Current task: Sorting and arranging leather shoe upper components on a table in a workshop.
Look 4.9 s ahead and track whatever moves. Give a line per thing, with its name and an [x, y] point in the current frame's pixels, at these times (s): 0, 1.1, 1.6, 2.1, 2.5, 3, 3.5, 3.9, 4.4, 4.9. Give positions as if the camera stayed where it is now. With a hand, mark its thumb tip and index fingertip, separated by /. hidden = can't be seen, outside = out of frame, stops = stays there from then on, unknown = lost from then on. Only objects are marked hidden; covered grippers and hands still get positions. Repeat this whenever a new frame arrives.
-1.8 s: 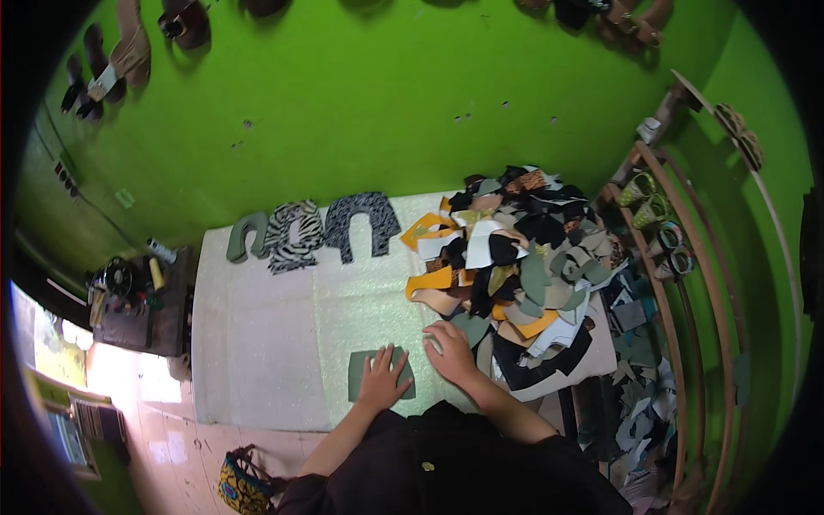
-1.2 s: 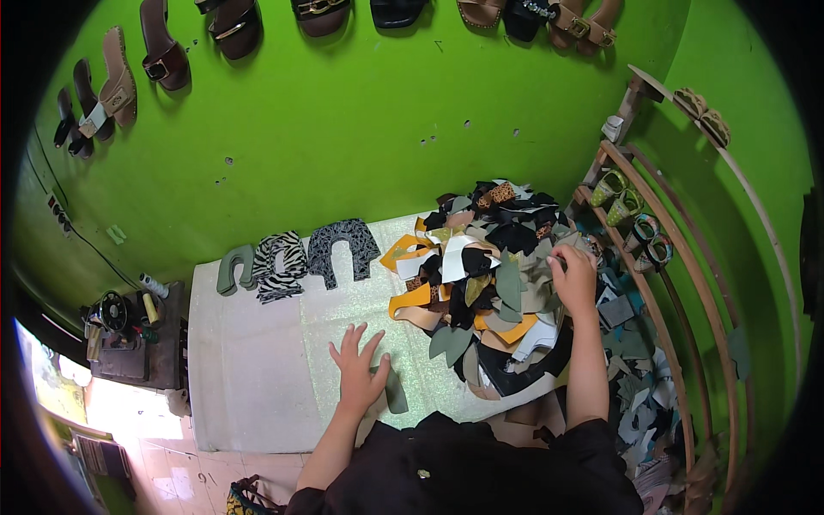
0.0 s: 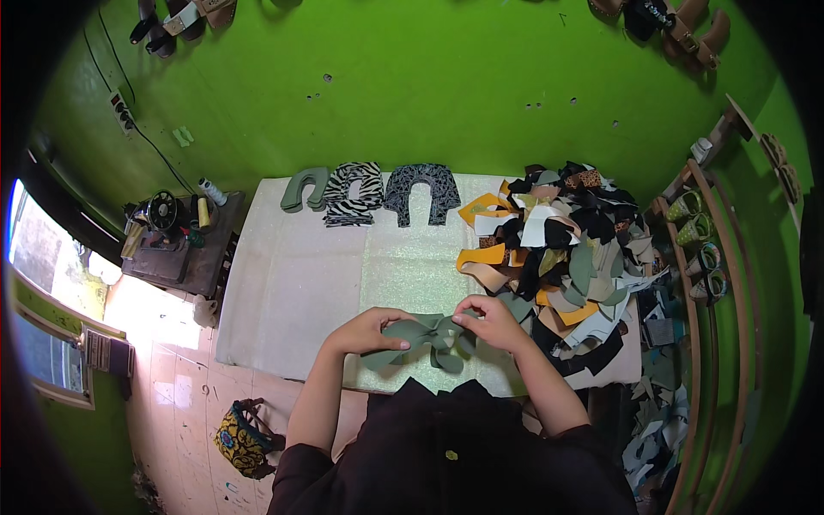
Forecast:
green U-shaped leather piece: [425, 335] [430, 329] [411, 327] [420, 324] [418, 324] [422, 321] [422, 317] [422, 317] [422, 317] hidden
green U-shaped leather piece: hidden [508, 329] [508, 329] [508, 329] [508, 329] [508, 329] [509, 329] [449, 339] [413, 331] [416, 323]
left hand: [411, 341]/[419, 325] [423, 322]/[422, 316] [390, 325]/[389, 321] [400, 322]/[391, 323] [400, 321]/[388, 325] [402, 324]/[398, 317] [420, 318]/[418, 301] [439, 353]/[433, 345] [400, 332]/[398, 335] [397, 323]/[391, 326]
right hand: [455, 318]/[456, 315] [438, 326]/[440, 304] [433, 340]/[440, 349] [441, 326]/[449, 337] [441, 327]/[449, 337] [440, 325]/[448, 311] [497, 336]/[506, 327] [456, 343]/[461, 334] [435, 338]/[436, 336] [438, 325]/[447, 327]

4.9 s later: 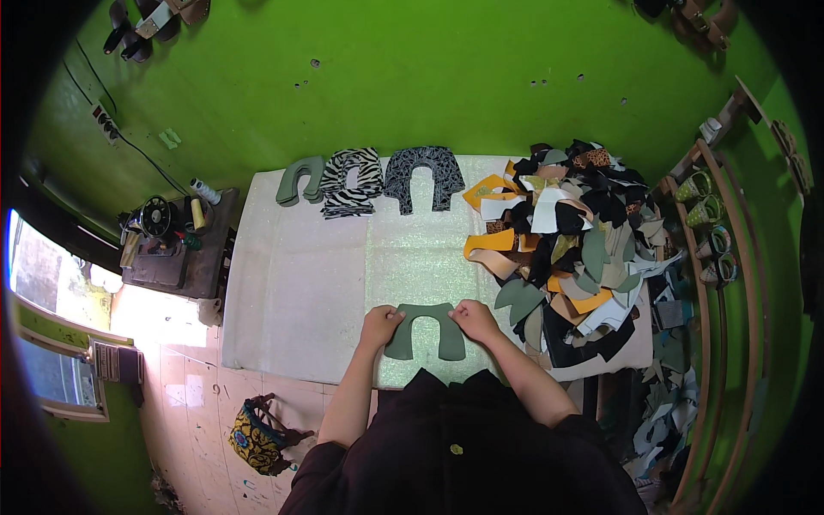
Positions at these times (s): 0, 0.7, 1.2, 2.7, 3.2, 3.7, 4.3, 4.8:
bunch of green leather pieces: [604, 247] [604, 247] [604, 247] [685, 215] [613, 257] [524, 309] [513, 313] [527, 321]
left hand: [405, 315]/[398, 318] [405, 316]/[392, 322] [423, 331]/[417, 307] [426, 284]/[429, 284] [527, 283]/[532, 291] [513, 301]/[519, 302] [484, 287]/[512, 296] [490, 300]/[486, 293]
right hand: [447, 315]/[456, 317] [449, 316]/[459, 316] [435, 336]/[440, 309] [690, 204]/[695, 192] [613, 240]/[621, 222] [512, 359]/[505, 341] [513, 343]/[512, 317] [555, 314]/[553, 305]

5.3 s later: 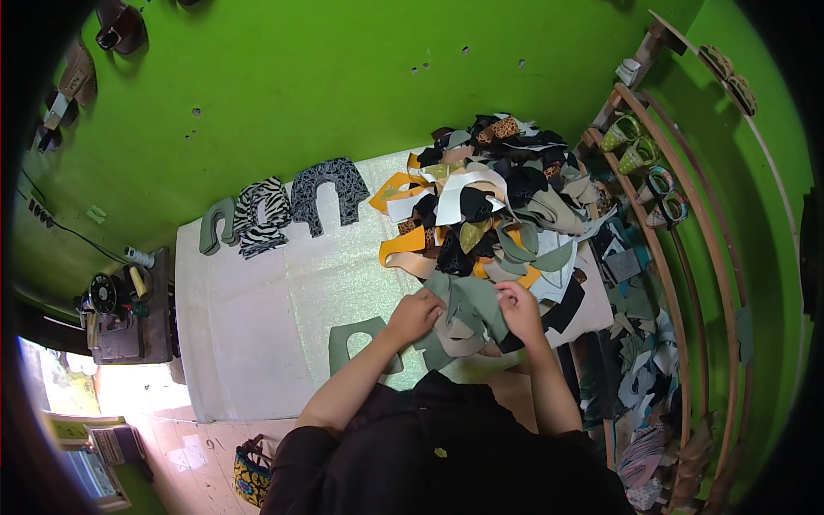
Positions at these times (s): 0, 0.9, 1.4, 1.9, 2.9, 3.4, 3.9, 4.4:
bunch of green leather pieces: [461, 317] [461, 295] stops
green U-shaped leather piece: hidden [457, 312] [370, 335] [355, 340] [349, 338] [349, 338] hidden hidden
green U-shaped leather piece: [474, 299] [457, 297] [384, 315] [365, 329] [361, 330] [349, 382] [362, 334] [363, 332]
left hand: [438, 322]/[445, 300] [430, 300]/[431, 287] [356, 323]/[360, 294] [342, 339]/[336, 324] [351, 333]/[343, 317] [351, 389]/[346, 374] [343, 336]/[338, 336] [344, 338]/[331, 333]
right hand: [497, 299]/[497, 288] [485, 310]/[484, 300] [405, 320]/[403, 305] [385, 327]/[389, 317] [371, 331]/[374, 323] [362, 375]/[354, 370] [387, 328]/[398, 331] [387, 330]/[398, 334]

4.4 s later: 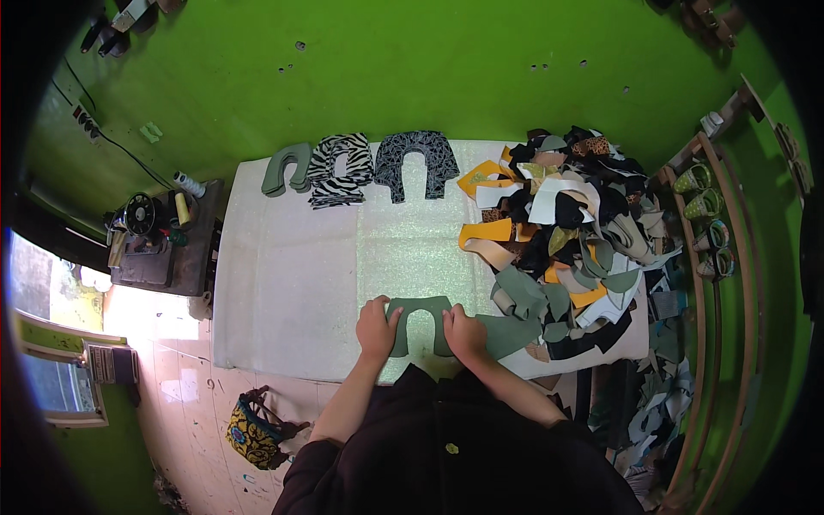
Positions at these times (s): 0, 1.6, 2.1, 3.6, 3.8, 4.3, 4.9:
green U-shaped leather piece: [510, 335] [465, 336] [424, 319] stops
green U-shaped leather piece: hidden hidden [521, 333] [514, 336] [520, 326] [499, 328] [429, 331]
left hand: [399, 311]/[387, 303] [455, 332]/[474, 308] [398, 323]/[395, 320] [419, 316]/[418, 301] [430, 315]/[429, 301] [489, 330]/[498, 316] [435, 342]/[437, 332]
right hand: [444, 312]/[453, 318] [478, 337]/[474, 328] [447, 316]/[449, 313] [529, 313]/[539, 312] [545, 308]/[550, 303] [501, 328]/[505, 311] [512, 323]/[523, 280]

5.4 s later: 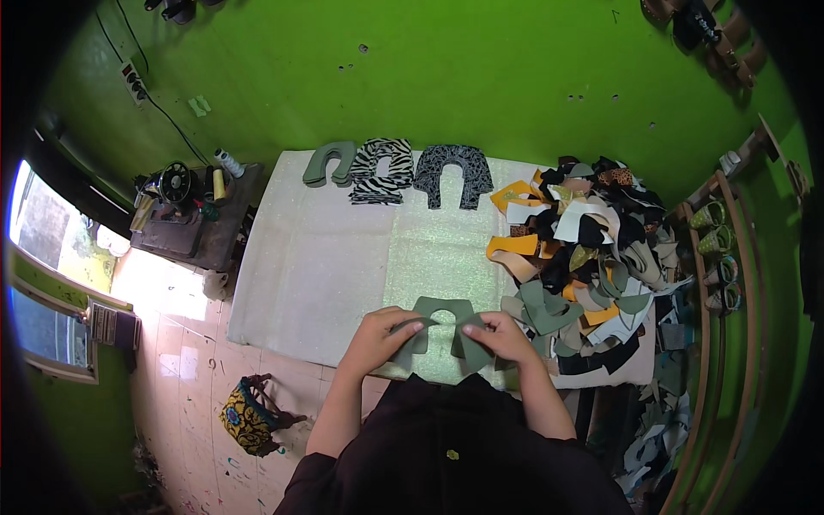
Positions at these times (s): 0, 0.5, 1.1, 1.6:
green U-shaped leather piece: [443, 327] [441, 312] [445, 312] [449, 308]
left hand: [420, 327]/[421, 317] [424, 304]/[421, 298] [422, 317]/[414, 307] [439, 329]/[441, 303]

